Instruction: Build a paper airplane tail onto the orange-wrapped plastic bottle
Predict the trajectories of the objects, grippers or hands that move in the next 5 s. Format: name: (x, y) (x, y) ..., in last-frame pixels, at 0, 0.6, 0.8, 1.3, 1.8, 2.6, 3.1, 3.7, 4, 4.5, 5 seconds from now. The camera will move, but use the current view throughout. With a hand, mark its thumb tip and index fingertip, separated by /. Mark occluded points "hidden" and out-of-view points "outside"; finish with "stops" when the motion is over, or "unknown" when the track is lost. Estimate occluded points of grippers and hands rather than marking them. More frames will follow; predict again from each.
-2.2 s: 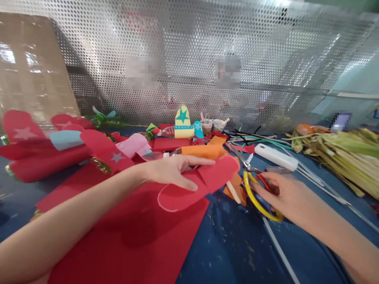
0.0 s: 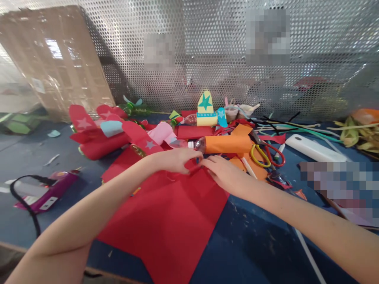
red rounded paper cutout: (179, 171) (179, 161) stops
orange paper strip: (236, 164) (230, 167) (232, 165) (257, 146) (284, 161) (234, 218) (232, 216) (240, 210) stops
stack of large red and colored paper sheets: (169, 217) (159, 202) (158, 198) (156, 199) (157, 191) stops
left hand: (189, 171)/(202, 163) (214, 258)/(233, 228) (202, 230)/(226, 221) (217, 181)/(218, 172) (249, 180)/(251, 164) (235, 202)/(243, 196) (237, 199)/(240, 194) (245, 209)/(243, 199) (242, 215)/(241, 202) (237, 211)/(244, 204) (239, 215)/(242, 209)
right hand: (210, 171)/(198, 169) (234, 172)/(227, 162) (235, 169)/(229, 161) (276, 147)/(266, 130) (295, 166)/(280, 139) (251, 194)/(239, 190) (248, 194)/(238, 186) (246, 195)/(247, 186) (243, 195)/(239, 186) (244, 205)/(238, 187) (245, 192)/(241, 186)

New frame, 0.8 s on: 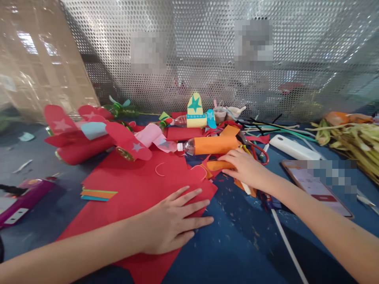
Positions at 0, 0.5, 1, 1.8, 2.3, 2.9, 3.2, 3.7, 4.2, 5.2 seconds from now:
orange paper strip: (219, 166) (241, 147) (262, 161) (218, 218) (217, 217) (225, 210) stops
left hand: (190, 234)/(213, 222) (204, 183)/(205, 173) (233, 180)/(236, 165) (222, 203)/(229, 196) (223, 199)/(227, 194) (230, 209)/(230, 199) (227, 215)/(228, 202) (224, 212)/(230, 204) (226, 215)/(229, 209) (227, 209)/(222, 214)
right hand: (223, 169)/(217, 162) (258, 148)/(249, 132) (273, 165)/(261, 141) (236, 194)/(225, 191) (233, 194)/(225, 186) (232, 195)/(233, 186) (230, 195)/(226, 187) (230, 205)/(225, 187) (231, 192)/(227, 187) (231, 191)/(229, 186)

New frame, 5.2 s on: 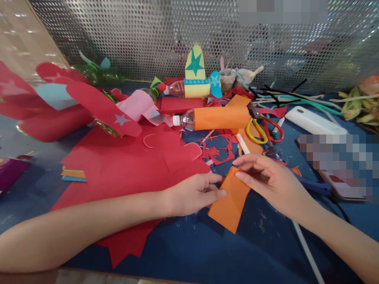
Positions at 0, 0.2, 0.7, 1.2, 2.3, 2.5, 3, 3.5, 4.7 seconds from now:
orange paper strip: (231, 199) (231, 199) (231, 199) (231, 202) (232, 204) (232, 204) (232, 206) (232, 224) (221, 199)
left hand: (230, 192)/(224, 197) (230, 191)/(221, 198) (229, 191)/(216, 200) (237, 202)/(219, 203) (236, 203)/(234, 205) (236, 205)/(236, 203) (233, 205)/(235, 203) (238, 188)/(230, 195) (230, 189)/(216, 199)
right hand: (237, 173)/(234, 167) (238, 171)/(234, 167) (237, 173)/(234, 168) (236, 174)/(235, 170) (236, 171)/(241, 181) (236, 173)/(241, 182) (235, 173)/(240, 182) (231, 187)/(240, 200) (238, 170)/(234, 175)

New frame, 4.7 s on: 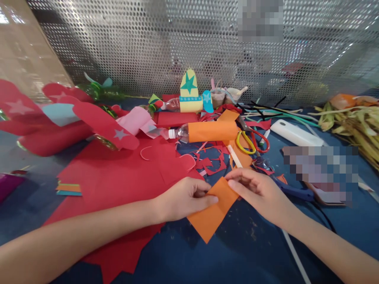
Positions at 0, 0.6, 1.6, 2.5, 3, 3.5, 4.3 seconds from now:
scissors with yellow and red handles: (249, 136) (249, 136) (249, 136) (249, 136) (246, 136) (251, 135) (287, 134)
orange paper strip: (213, 208) (214, 211) (217, 194) (218, 193) (214, 197) (210, 197) (198, 160)
left hand: (221, 199)/(209, 209) (223, 203)/(208, 212) (223, 189)/(222, 196) (221, 188)/(222, 197) (218, 184)/(220, 195) (217, 182)/(218, 193) (200, 150)/(203, 153)
right hand: (228, 180)/(225, 185) (227, 184)/(227, 188) (235, 172)/(234, 185) (233, 172)/(234, 182) (243, 154)/(244, 152) (247, 133)/(248, 132) (349, 105)/(267, 148)

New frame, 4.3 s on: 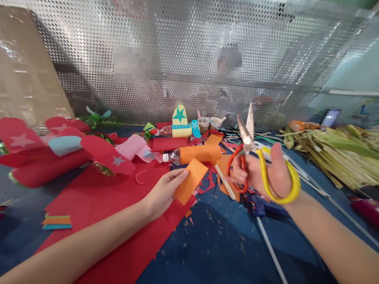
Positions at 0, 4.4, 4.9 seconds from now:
orange paper strip: (191, 181) (177, 188) (176, 192)
left hand: (192, 171)/(195, 174) (184, 183)/(188, 184) (187, 190)/(191, 189)

